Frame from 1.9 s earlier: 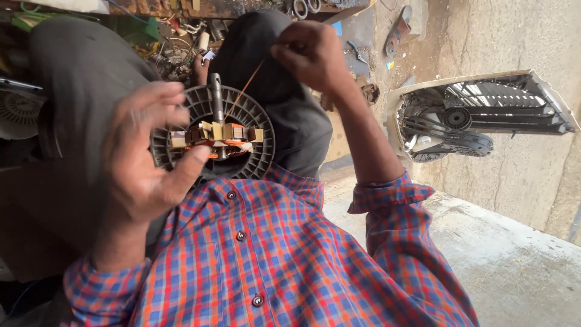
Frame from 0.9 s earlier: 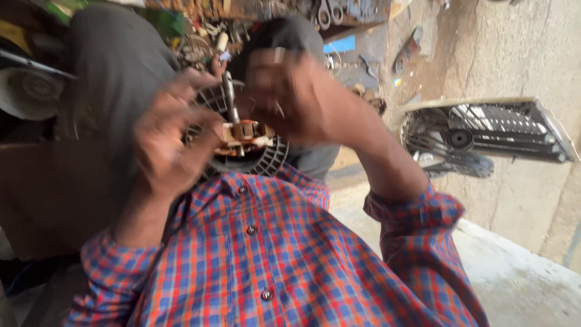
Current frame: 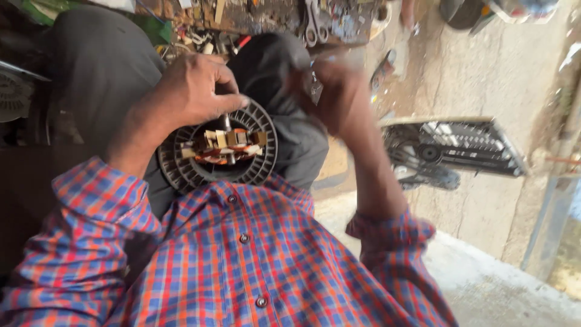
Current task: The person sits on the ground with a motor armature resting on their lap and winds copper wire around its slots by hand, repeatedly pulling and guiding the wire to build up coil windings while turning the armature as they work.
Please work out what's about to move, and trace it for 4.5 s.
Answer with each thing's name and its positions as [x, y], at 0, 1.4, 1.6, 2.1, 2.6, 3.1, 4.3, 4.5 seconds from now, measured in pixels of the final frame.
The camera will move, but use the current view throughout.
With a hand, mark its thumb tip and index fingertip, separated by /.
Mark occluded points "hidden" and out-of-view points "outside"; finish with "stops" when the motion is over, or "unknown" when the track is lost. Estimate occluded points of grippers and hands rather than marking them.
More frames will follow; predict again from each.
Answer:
thin copper wire: hidden hidden hidden [292, 160] [248, 98] hidden [250, 153] [247, 172]
small white wire guide tube: hidden [274, 142] [273, 152] [271, 175] [271, 167] [271, 157] [281, 164] [282, 165]
left hand: [260, 105]/[241, 94] [238, 182]/[245, 167] [221, 166]/[217, 164] [226, 123]/[224, 116] [237, 120]/[227, 114] [237, 159]/[242, 152] [244, 96]/[231, 95] [241, 116]/[233, 109]
right hand: [284, 81]/[290, 75] [253, 189]/[243, 178] [231, 87]/[230, 78] [258, 211]/[256, 203] [266, 54]/[271, 52] [256, 201]/[253, 193] [262, 160]/[259, 148] [261, 200]/[257, 192]

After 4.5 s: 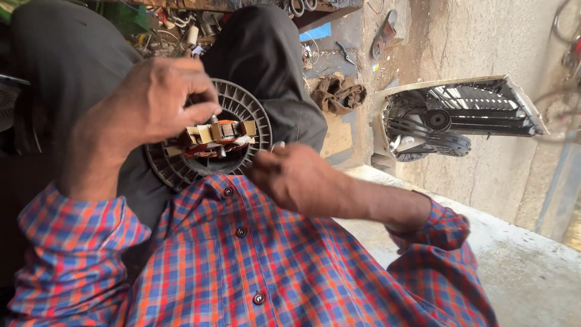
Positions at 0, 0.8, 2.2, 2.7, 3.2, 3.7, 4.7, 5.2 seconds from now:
thin copper wire: [241, 157] hidden hidden [244, 66] [241, 77] [238, 86] [234, 73] [290, 138]
small white wire guide tube: [279, 146] hidden hidden hidden [276, 121] hidden hidden [268, 165]
left hand: [227, 97]/[217, 89] [242, 86]/[228, 78] [214, 159]/[210, 155] [243, 83]/[220, 76] [234, 139]/[231, 123] [216, 125]/[204, 121] [226, 105]/[214, 98] [233, 101]/[224, 88]
right hand: [260, 186]/[255, 178] [278, 60]/[281, 55] [209, 90]/[208, 79] [261, 34]/[270, 36] [264, 182]/[253, 171] [231, 49]/[242, 43] [233, 22]/[238, 25] [262, 204]/[254, 195]

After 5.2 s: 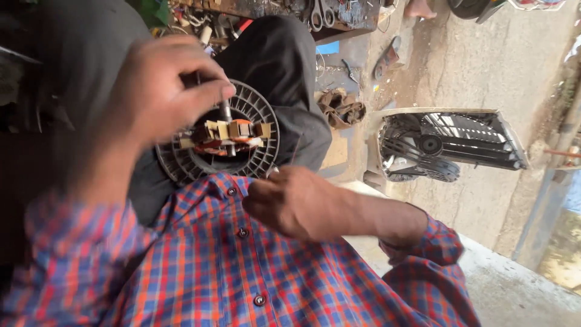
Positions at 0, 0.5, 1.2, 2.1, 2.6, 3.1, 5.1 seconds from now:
motor armature with steel shaft: [228, 134] [243, 134] [217, 137] [229, 134] [230, 135] [223, 136] [231, 135]
thin copper wire: [297, 148] [252, 76] hidden hidden hidden hidden hidden
small white wire guide tube: [272, 172] [271, 142] [268, 90] [276, 130] [273, 126] [270, 121] hidden
left hand: [251, 106]/[243, 93] [254, 113]/[239, 106] [232, 166]/[236, 159] [243, 163]/[242, 146] [267, 100]/[253, 89] [242, 177]/[240, 165] [254, 101]/[240, 91]
right hand: [262, 209]/[256, 199] [258, 38]/[263, 35] [238, 145]/[237, 139] [254, 183]/[248, 174] [286, 51]/[294, 50] [252, 173]/[239, 164] unknown

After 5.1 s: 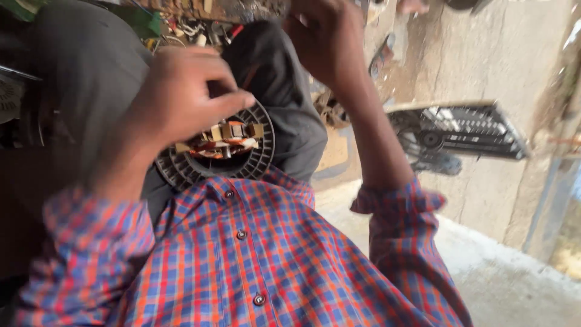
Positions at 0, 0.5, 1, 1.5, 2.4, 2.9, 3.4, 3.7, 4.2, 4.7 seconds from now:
motor armature with steel shaft: [225, 135] [220, 136] [223, 136] [215, 137] [220, 139] [225, 137] [216, 138] [234, 140] [239, 139] [227, 139]
small white wire guide tube: hidden [274, 142] [265, 112] [255, 81] [264, 110] [264, 100] [263, 90] [267, 118] [273, 158] hidden
left hand: [246, 101]/[232, 91] [241, 157]/[240, 141] [252, 104]/[238, 93] [235, 163]/[233, 155] [231, 175]/[231, 167] [257, 103]/[243, 86] [234, 172]/[233, 164] [243, 108]/[230, 102] [239, 140]/[241, 130] [263, 104]/[248, 95]

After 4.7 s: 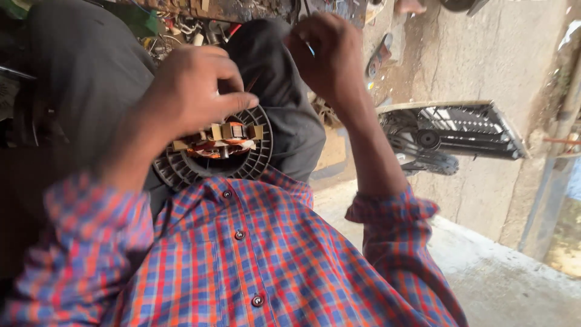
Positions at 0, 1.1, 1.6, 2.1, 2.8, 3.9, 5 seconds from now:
thin copper wire: [256, 80] [250, 76] hidden hidden [295, 135] hidden hidden
left hand: [260, 100]/[244, 91] [215, 154]/[204, 120] [219, 157]/[221, 123] [231, 155]/[235, 141] [237, 106]/[232, 98] [249, 106]/[238, 95] [226, 167]/[219, 166]
right hand: [276, 40]/[280, 33] [263, 43]/[264, 39] [230, 55]/[232, 54] [216, 55]/[221, 52] [267, 198]/[255, 186] [274, 105]/[278, 98] [221, 107]/[221, 95]

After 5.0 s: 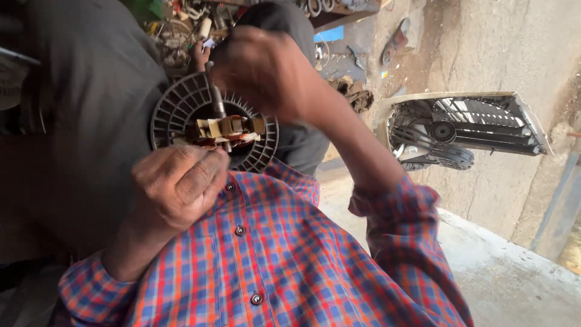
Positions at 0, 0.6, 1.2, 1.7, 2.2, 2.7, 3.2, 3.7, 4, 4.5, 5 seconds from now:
small white wire guide tube: hidden [276, 150] [276, 148] [276, 146] [277, 149] [279, 153] [278, 153] [277, 153] [256, 62] [263, 87] [269, 108]
left hand: [225, 160]/[218, 159] [237, 114]/[230, 104] [214, 142]/[212, 146] [227, 96]/[220, 86] [210, 127]/[204, 129] [228, 96]/[225, 86] [214, 129]/[207, 127] [229, 96]/[224, 86] [231, 167]/[234, 157] [246, 69]/[233, 62] [242, 178]/[243, 166]
right hand: [219, 99]/[219, 86] [260, 191]/[253, 177] [227, 71]/[229, 64] [260, 186]/[254, 180] [230, 32]/[233, 24] [265, 193]/[255, 185] [237, 34]/[238, 27] [268, 193]/[259, 184] [218, 123]/[215, 110] [283, 72]/[279, 64] [251, 164]/[237, 155]

